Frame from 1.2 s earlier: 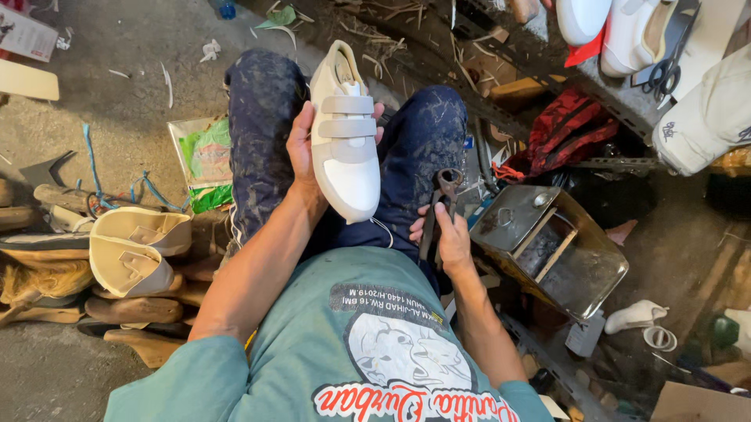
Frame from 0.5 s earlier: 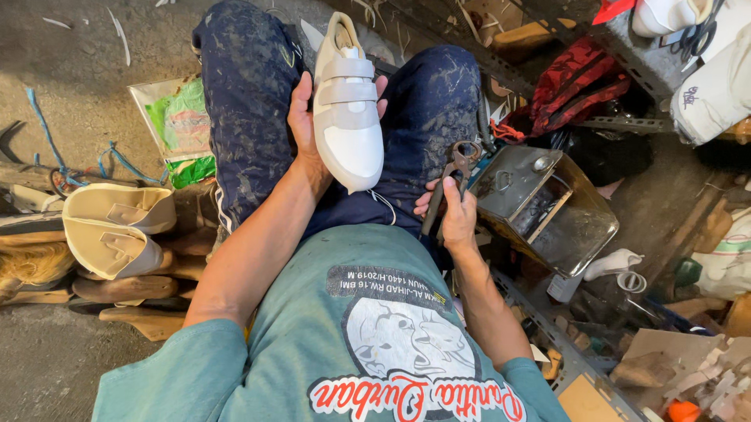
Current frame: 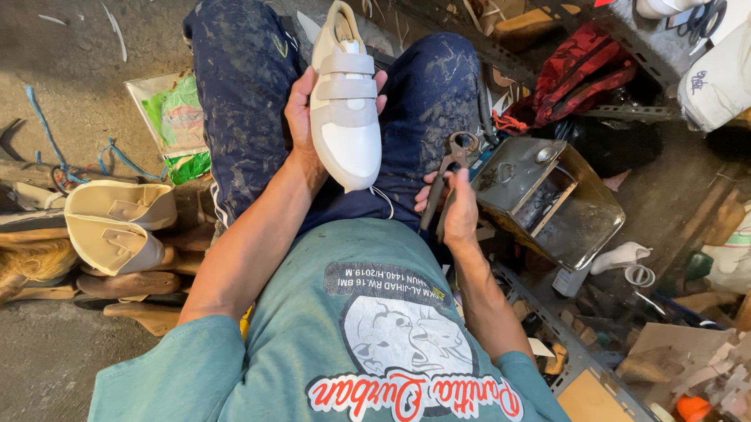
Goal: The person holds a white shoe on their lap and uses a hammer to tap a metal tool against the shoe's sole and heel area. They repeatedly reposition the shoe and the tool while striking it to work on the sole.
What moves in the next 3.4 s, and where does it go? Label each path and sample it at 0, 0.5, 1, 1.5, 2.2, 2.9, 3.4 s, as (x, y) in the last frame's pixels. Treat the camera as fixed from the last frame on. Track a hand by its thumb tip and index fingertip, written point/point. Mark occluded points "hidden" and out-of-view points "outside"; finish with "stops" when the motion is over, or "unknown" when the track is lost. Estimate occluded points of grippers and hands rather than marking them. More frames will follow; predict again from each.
white shoe with velcro straps: (345, 100) (370, 109) (417, 117) (414, 126) (411, 105) (400, 121) (419, 105)
metal pincers: (448, 176) (458, 173) (468, 187) (493, 191) (503, 103) (500, 168) (502, 170)
left hand: (314, 81)/(362, 69) (358, 103)/(318, 32) (441, 142)/(443, 95) (458, 154)/(462, 115) (413, 106)/(422, 78) (444, 153)/(472, 94) (430, 119)/(430, 72)
right hand: (464, 180)/(427, 189) (449, 190)/(432, 184) (473, 208)/(442, 196) (490, 204)/(462, 211) (500, 137)/(485, 137) (527, 182)/(513, 151) (503, 197)/(507, 186)

